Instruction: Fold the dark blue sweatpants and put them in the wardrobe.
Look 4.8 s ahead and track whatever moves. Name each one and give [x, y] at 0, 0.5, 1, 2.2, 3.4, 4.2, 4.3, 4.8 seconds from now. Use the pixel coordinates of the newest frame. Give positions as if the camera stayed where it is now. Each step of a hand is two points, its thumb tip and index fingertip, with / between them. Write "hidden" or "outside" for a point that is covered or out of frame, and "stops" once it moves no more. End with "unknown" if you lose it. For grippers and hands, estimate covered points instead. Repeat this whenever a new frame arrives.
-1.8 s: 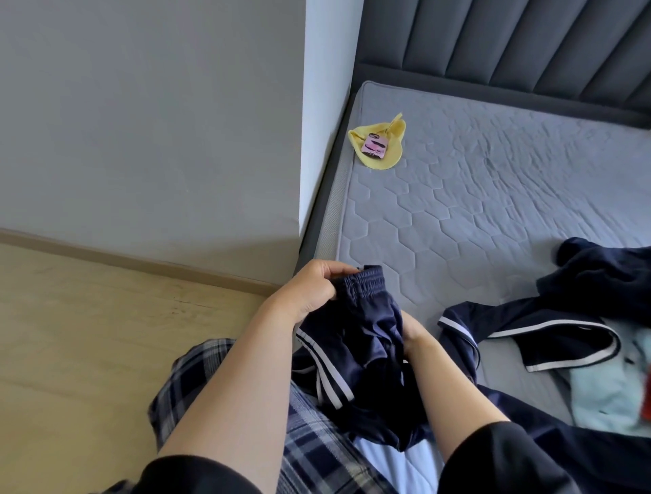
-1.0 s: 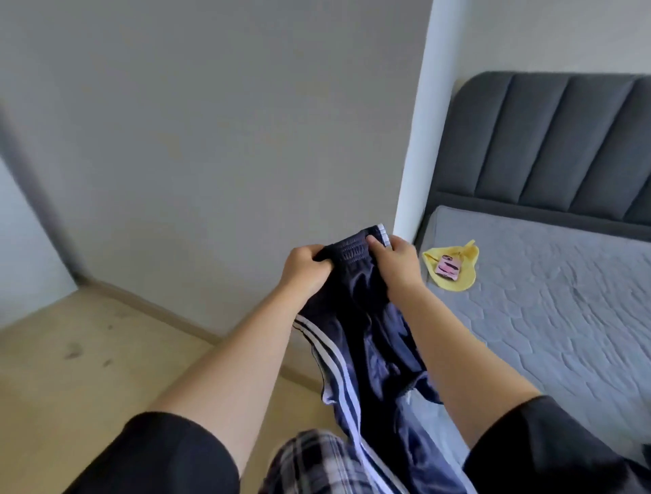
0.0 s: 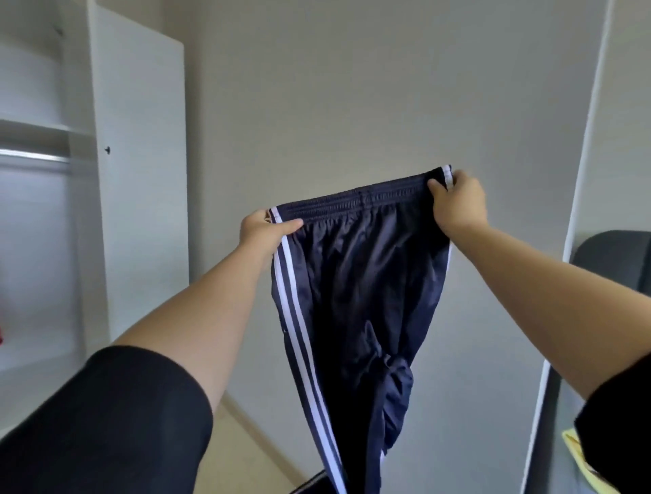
dark blue sweatpants with white stripes: [358, 316] [365, 332] [373, 280] [360, 340] [325, 342] [317, 349] [322, 361] [394, 319]
left hand: [303, 231]/[292, 224] [285, 189]/[280, 193] [270, 117]/[279, 113] [325, 216]/[319, 214] [323, 225]/[317, 218] [326, 234]/[323, 228] [318, 253]/[323, 242] [384, 181]/[382, 182]
right hand: [429, 185]/[437, 195] [436, 199]/[443, 201] [471, 148]/[467, 129] [392, 217]/[400, 227] [358, 240]/[338, 226] [360, 230]/[360, 236] [359, 239]/[350, 253] [435, 183]/[449, 188]

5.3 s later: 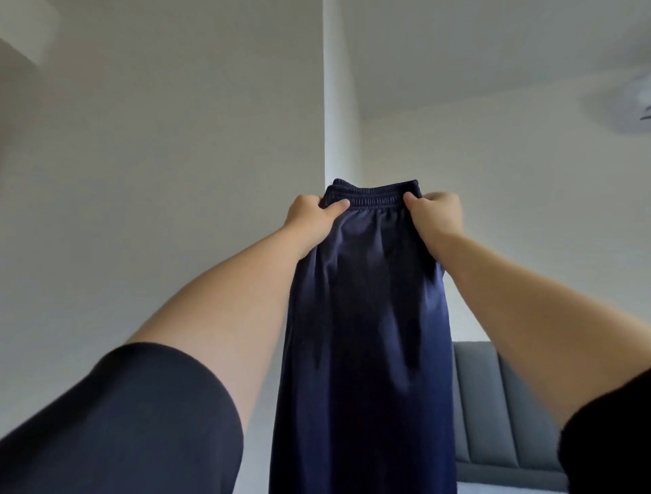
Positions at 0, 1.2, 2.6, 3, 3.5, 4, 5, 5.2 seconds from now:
dark blue sweatpants with white stripes: [366, 346] [451, 340] outside outside outside outside outside outside
left hand: [345, 199]/[332, 219] [450, 266]/[445, 267] outside outside outside outside outside outside
right hand: [407, 199]/[429, 209] [504, 280]/[505, 275] outside outside outside outside outside outside

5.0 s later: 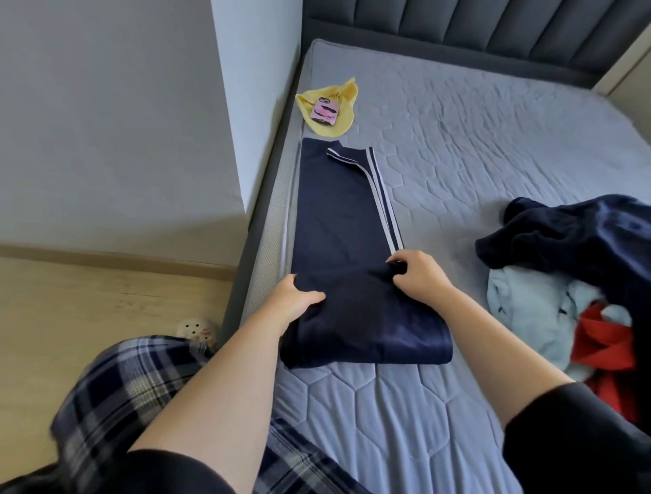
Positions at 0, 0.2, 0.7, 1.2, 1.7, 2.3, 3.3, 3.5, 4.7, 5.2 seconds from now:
dark blue sweatpants with white stripes: [351, 265] [348, 259] [348, 269] [350, 266] [351, 267] [357, 322] [354, 291] [356, 286] [352, 297] [367, 319]
left hand: [330, 291]/[319, 279] [312, 273]/[292, 244] [339, 314]/[337, 287] [338, 309]/[336, 282] [317, 349]/[340, 311] [320, 365]/[349, 368] [338, 285]/[332, 268] [338, 286]/[332, 271] [324, 295]/[316, 308] [300, 249]/[319, 279]
right hand: [401, 278]/[386, 266] [396, 269]/[390, 251] [365, 298]/[367, 273] [368, 372]/[361, 317] [398, 365]/[377, 327] [421, 377]/[403, 370] [358, 258]/[350, 249] [350, 229]/[345, 213] [388, 327]/[379, 328] [381, 270]/[374, 277]

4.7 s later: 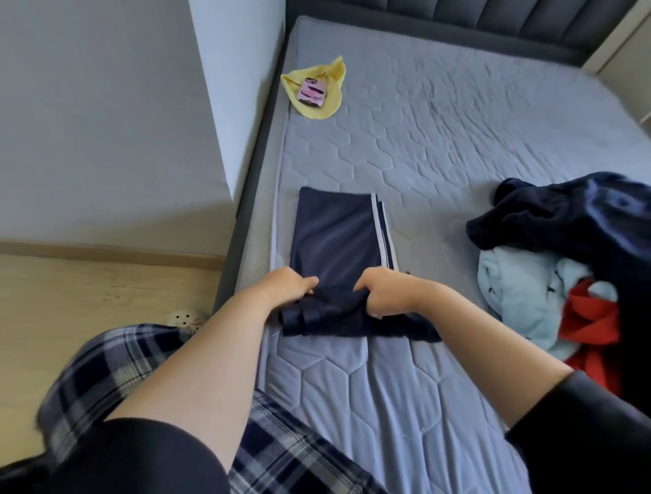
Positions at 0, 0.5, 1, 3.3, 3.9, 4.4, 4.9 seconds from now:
dark blue sweatpants with white stripes: [344, 280] [359, 301] [351, 286] outside hidden hidden hidden
left hand: [315, 279]/[308, 293] [289, 233]/[310, 264] [314, 277]/[287, 270] outside unknown
right hand: [381, 309]/[371, 310] [373, 253]/[365, 260] [338, 274]/[326, 253] unknown

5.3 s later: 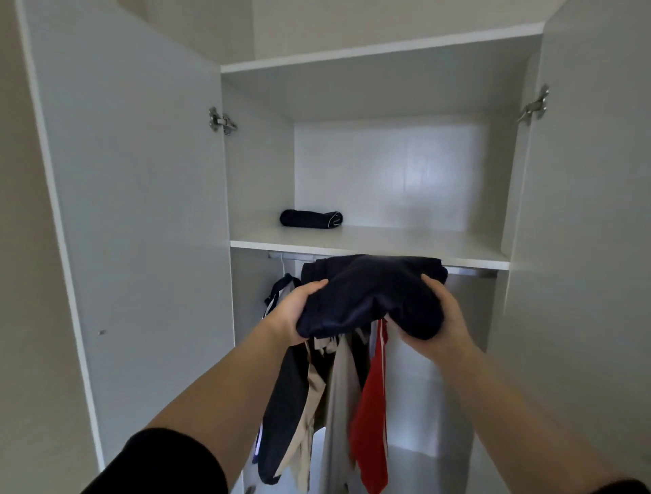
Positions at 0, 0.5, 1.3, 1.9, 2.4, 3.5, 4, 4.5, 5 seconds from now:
dark blue sweatpants with white stripes: [371, 293] [318, 213] [298, 226] [294, 229] [296, 222] [249, 230] hidden hidden hidden
left hand: [330, 284]/[336, 289] [292, 206]/[296, 211] [290, 213]/[288, 211] [290, 221]/[288, 218] [295, 219]/[293, 213] [490, 384]/[498, 322] unknown
right hand: [418, 278]/[398, 279] [345, 204]/[342, 206] [313, 203]/[319, 207] [303, 221]/[307, 210] [313, 220]/[318, 212] [577, 421]/[613, 381] unknown

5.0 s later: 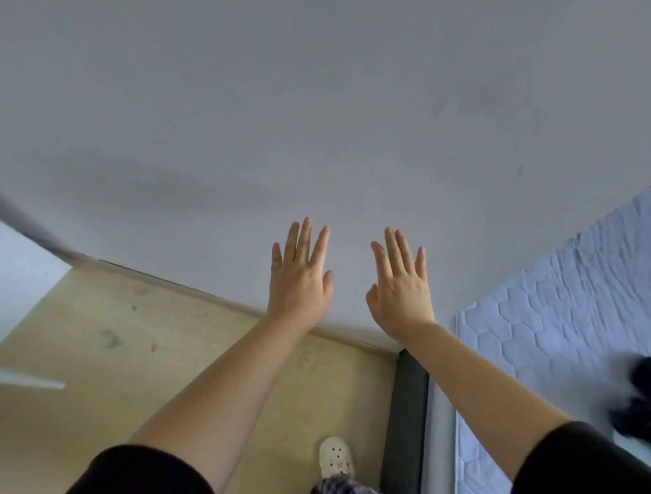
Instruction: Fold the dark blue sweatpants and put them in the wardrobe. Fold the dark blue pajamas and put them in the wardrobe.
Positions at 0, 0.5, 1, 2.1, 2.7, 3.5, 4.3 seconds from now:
dark blue velvet pajamas: [636, 405] [636, 405] [636, 405] outside [572, 448] [553, 452] [536, 458]
left hand: [329, 266]/[322, 222] [349, 342]/[340, 317] [428, 382]/[419, 358] [527, 449]/[530, 416] [451, 397]/[454, 393] [456, 412]/[436, 400] [487, 429]/[501, 430]
right hand: [376, 285]/[376, 241] [378, 346]/[375, 319] [451, 379]/[452, 354] [632, 438]/[636, 431] [505, 408]/[524, 388] [494, 426]/[490, 405] [501, 433]/[486, 402]

